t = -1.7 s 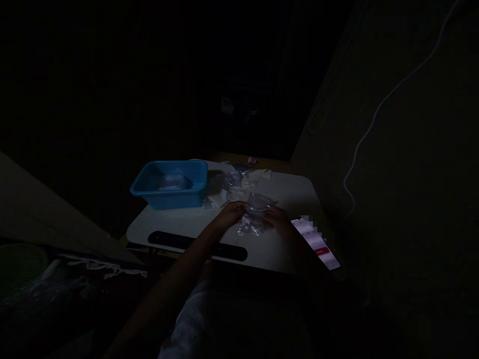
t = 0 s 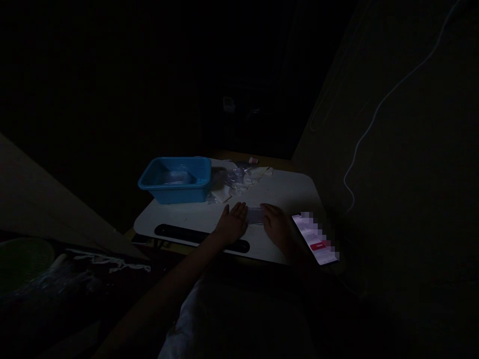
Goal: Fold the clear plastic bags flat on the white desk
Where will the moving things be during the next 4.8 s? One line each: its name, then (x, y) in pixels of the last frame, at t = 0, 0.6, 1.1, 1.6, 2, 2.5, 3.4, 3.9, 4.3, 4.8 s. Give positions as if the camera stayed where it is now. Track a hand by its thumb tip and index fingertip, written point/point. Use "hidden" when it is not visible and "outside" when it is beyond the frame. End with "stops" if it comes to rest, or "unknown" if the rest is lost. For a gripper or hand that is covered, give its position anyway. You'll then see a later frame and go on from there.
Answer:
right hand: (265, 215)/(258, 204) (246, 223)/(247, 209) (257, 221)/(261, 209) (248, 222)/(250, 208) (257, 221)/(261, 209) (245, 223)/(248, 209) (249, 222)/(253, 209) (251, 221)/(258, 207) (251, 222)/(255, 209) (261, 212)/(259, 205)

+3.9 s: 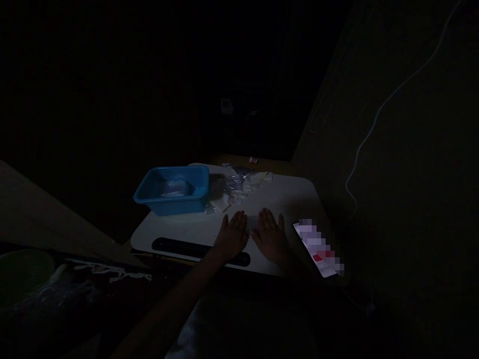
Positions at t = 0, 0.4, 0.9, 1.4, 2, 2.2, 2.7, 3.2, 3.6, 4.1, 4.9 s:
left hand: (247, 231)/(248, 217) (247, 231)/(248, 217) (247, 230)/(248, 217) (246, 233)/(249, 214) (247, 221)/(242, 226) (249, 222)/(245, 225) (251, 218)/(254, 221) (247, 217)/(248, 221) (250, 218)/(249, 221) (250, 216)/(249, 218) (254, 225)/(252, 214)
right hand: (251, 231)/(259, 215) (251, 232)/(256, 217) (262, 220)/(260, 213) (260, 223)/(258, 221) (255, 218)/(257, 218) (257, 218)/(258, 219) (257, 219)/(257, 222) (266, 221)/(267, 222) (266, 222)/(264, 220) (268, 221)/(269, 222) (262, 220)/(264, 220)

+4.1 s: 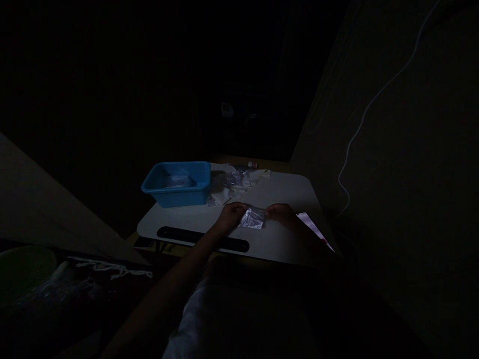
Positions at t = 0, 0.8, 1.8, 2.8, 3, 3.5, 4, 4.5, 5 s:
clear plastic glove: (254, 217) (256, 216) (254, 206) (189, 161) (177, 172) (175, 182) (180, 184) stops
left hand: (248, 208)/(248, 210) (253, 217)/(251, 206) (243, 210)/(243, 211) (155, 172)/(156, 169) (155, 172)/(161, 169) (165, 181)/(170, 184) (171, 183)/(174, 185) (175, 185)/(177, 186) (176, 169)/(180, 171)
right hand: (265, 213)/(266, 214) (260, 211)/(262, 212) (260, 206)/(263, 206) (201, 168)/(203, 164) (186, 174)/(188, 169) (176, 183)/(180, 179) (185, 185)/(185, 182) (186, 194)/(186, 190) (209, 160)/(205, 158)

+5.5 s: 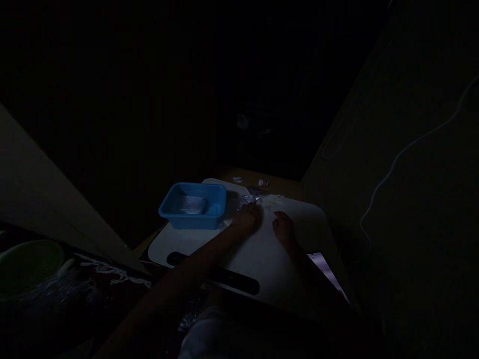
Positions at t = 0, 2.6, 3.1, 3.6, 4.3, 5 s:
clear plastic glove: (254, 202) (271, 226) (272, 229) (272, 229) (273, 234) (274, 248)
left hand: (256, 217)/(258, 207) (260, 229)/(265, 224) (261, 228)/(262, 217) (260, 230)/(264, 218) (263, 241)/(268, 220) (277, 251)/(274, 242)

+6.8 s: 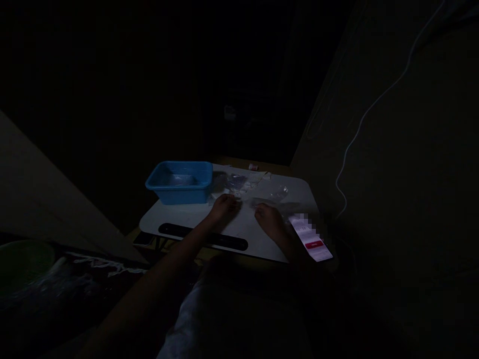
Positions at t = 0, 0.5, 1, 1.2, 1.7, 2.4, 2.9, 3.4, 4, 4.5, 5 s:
clear plastic glove: (262, 199) (261, 216) (257, 218) (257, 217) (260, 220) (258, 219) stops
left hand: (237, 197)/(234, 199) (244, 215)/(248, 217) (242, 235)/(247, 225) (249, 232)/(247, 232) (247, 229)/(250, 225) (248, 232)/(237, 215) (243, 224)/(241, 220) (243, 228)/(238, 212) unknown
right hand: (256, 212)/(251, 210) (253, 227)/(245, 229) (268, 225)/(265, 225) (266, 222)/(261, 220) (276, 211)/(274, 209) (281, 218)/(280, 221) (271, 222)/(266, 221) (275, 205)/(272, 201) unknown

